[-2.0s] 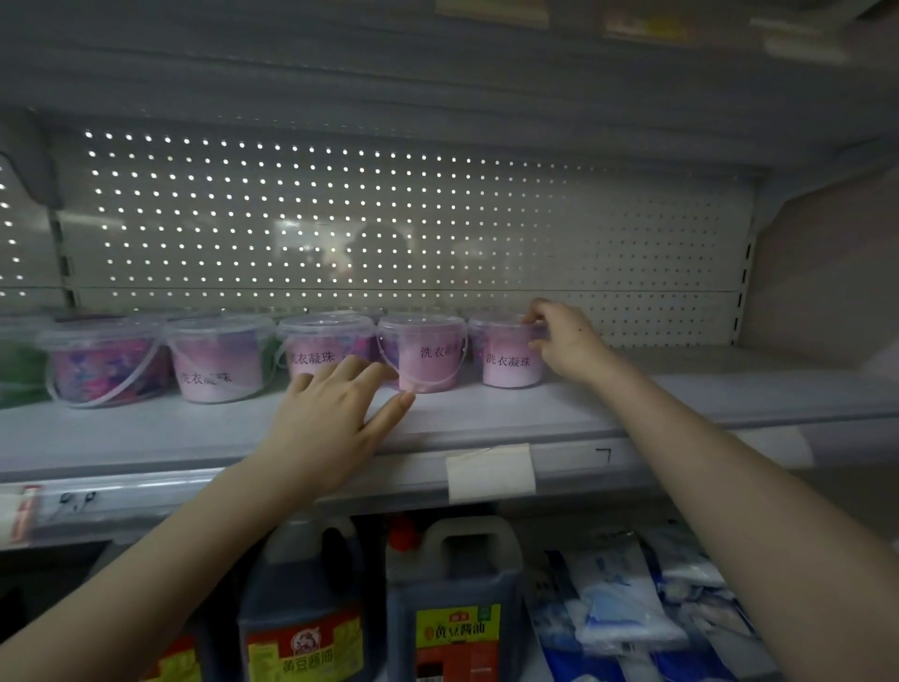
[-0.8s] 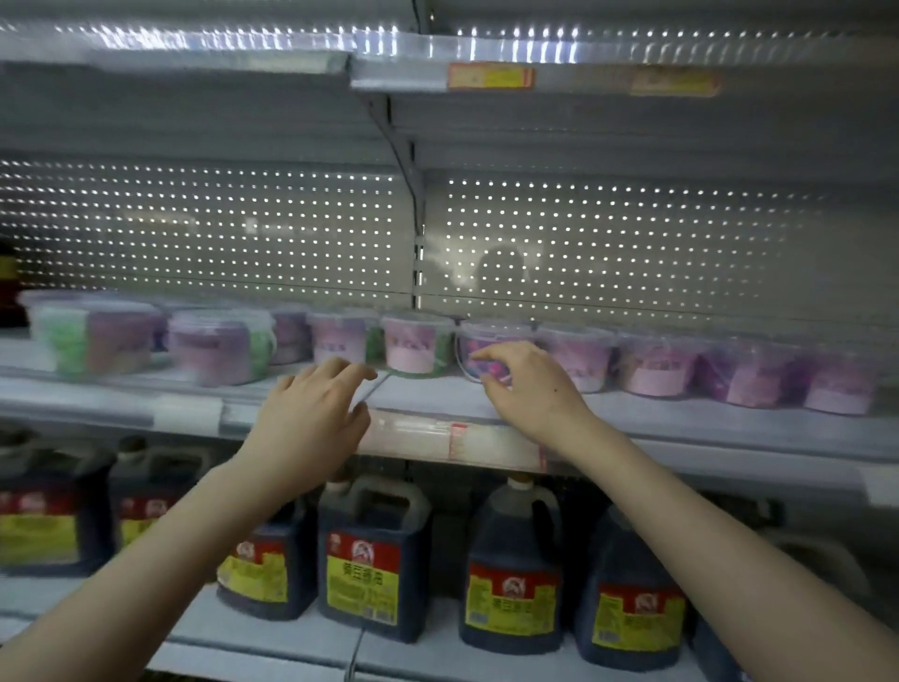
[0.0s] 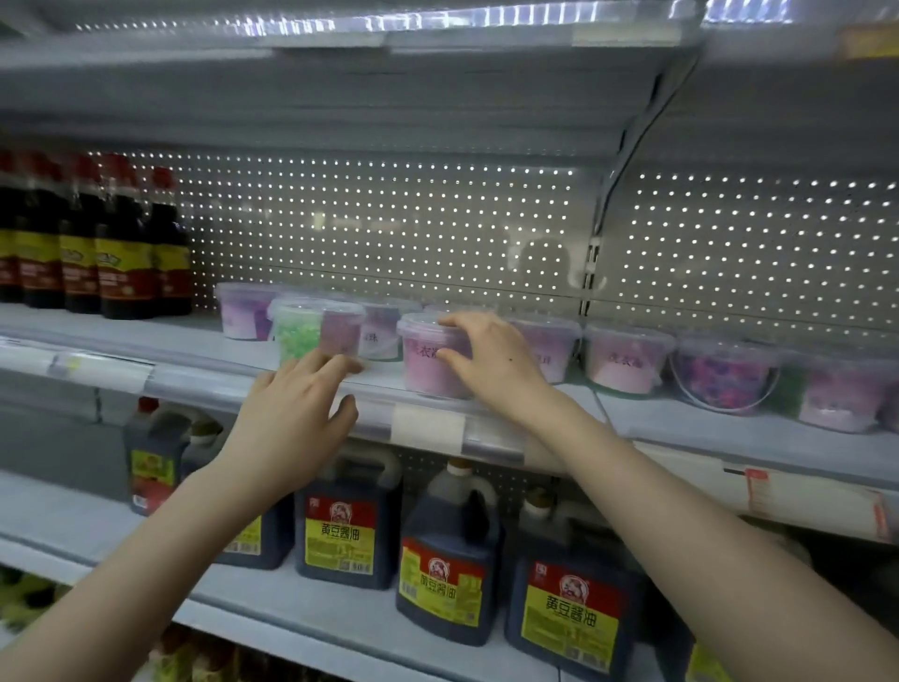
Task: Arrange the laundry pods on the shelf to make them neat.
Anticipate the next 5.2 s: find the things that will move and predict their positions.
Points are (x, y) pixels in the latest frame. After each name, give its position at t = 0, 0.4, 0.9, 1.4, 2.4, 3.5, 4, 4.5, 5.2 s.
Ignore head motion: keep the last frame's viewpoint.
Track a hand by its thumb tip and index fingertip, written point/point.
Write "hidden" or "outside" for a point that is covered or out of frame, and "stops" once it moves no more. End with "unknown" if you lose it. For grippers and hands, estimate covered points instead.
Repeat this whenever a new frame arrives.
pink laundry pod tub: (438, 353) (448, 352) (618, 376) outside outside outside outside outside outside
left hand: (353, 393)/(360, 363) (365, 395)/(372, 366) (519, 409)/(522, 379) (793, 451)/(778, 416) outside outside outside outside outside
right hand: (438, 347)/(438, 315) (459, 343)/(456, 320) (622, 365)/(616, 340) outside outside outside outside outside outside

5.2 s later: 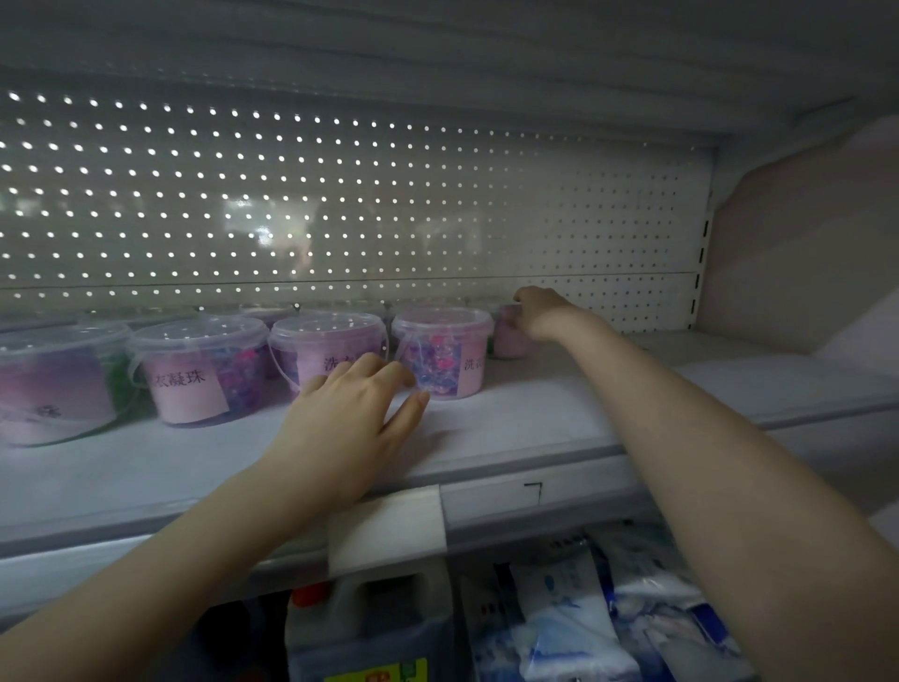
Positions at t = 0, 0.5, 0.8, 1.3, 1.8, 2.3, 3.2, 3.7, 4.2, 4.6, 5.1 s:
left hand: (427, 397)/(419, 380) (425, 383)/(412, 381) (382, 378)/(373, 378) (217, 447)/(216, 422) outside outside unknown
right hand: (503, 313)/(515, 313) (471, 339)/(472, 315) (452, 340)/(468, 318) (421, 369)/(408, 339) (119, 427)/(111, 391) outside unknown

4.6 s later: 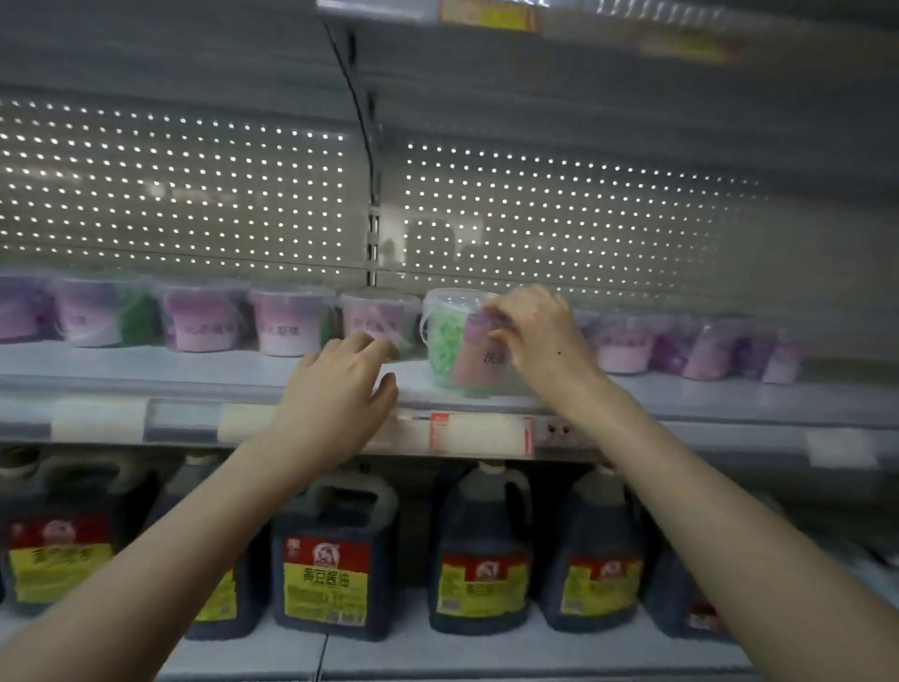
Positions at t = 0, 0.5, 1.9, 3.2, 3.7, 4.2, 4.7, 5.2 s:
tub of green laundry pods: (469, 340) (709, 363) outside (850, 358) stops
left hand: (396, 368)/(397, 346) (612, 376)/(606, 353) (833, 391)/(820, 371) (858, 378)/(831, 372) (862, 375)/(835, 373) (859, 375)/(831, 373) (820, 370)/(799, 357) (752, 361)/(716, 356)
right hand: (498, 334)/(486, 311) (716, 361)/(703, 337) outside (846, 349)/(864, 339) (864, 355)/(876, 341) (871, 353)/(877, 338) (820, 348)/(815, 322) (779, 338)/(789, 328)

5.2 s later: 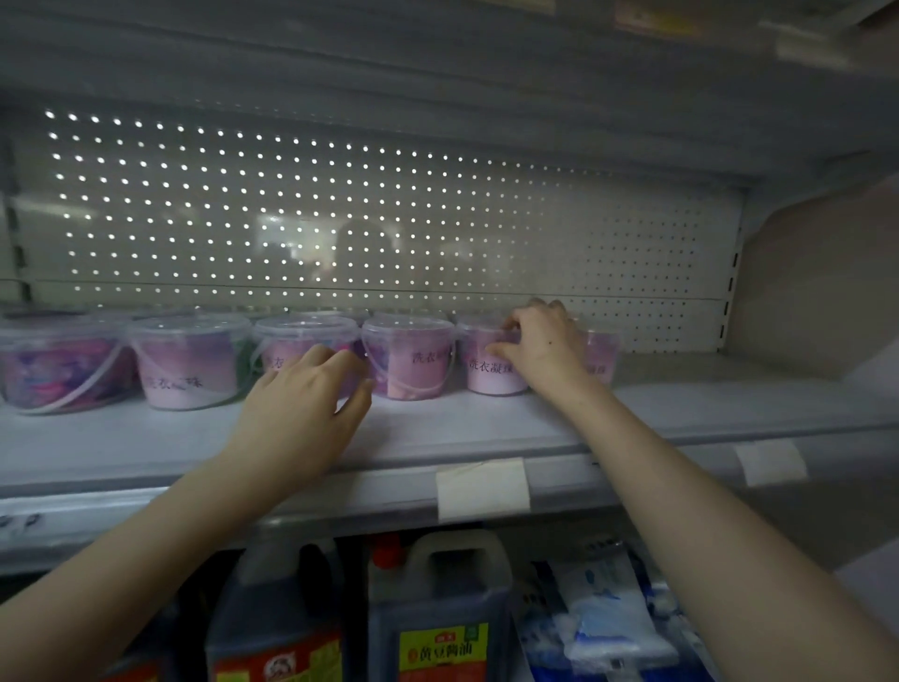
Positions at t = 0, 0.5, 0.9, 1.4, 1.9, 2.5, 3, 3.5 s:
tub of pink and blue pods with white handle: (65, 363) (65, 363) (65, 363) (65, 363) (65, 363) (83, 363) (65, 365) (58, 366)
pink-label pod tub with lowered handle: (410, 357) (410, 357) (404, 355) (401, 356) (429, 355) stops
left hand: (367, 383)/(358, 375) (305, 386)/(306, 378) (208, 351)/(215, 348) (143, 352)/(157, 352) (59, 384)/(77, 381) outside outside outside
right hand: (491, 341)/(508, 328) (482, 366)/(487, 339) (408, 349)/(417, 334) (326, 336)/(357, 314) (295, 352)/(315, 327) (82, 350)/(96, 312) outside/(36, 328) outside/(7, 324)

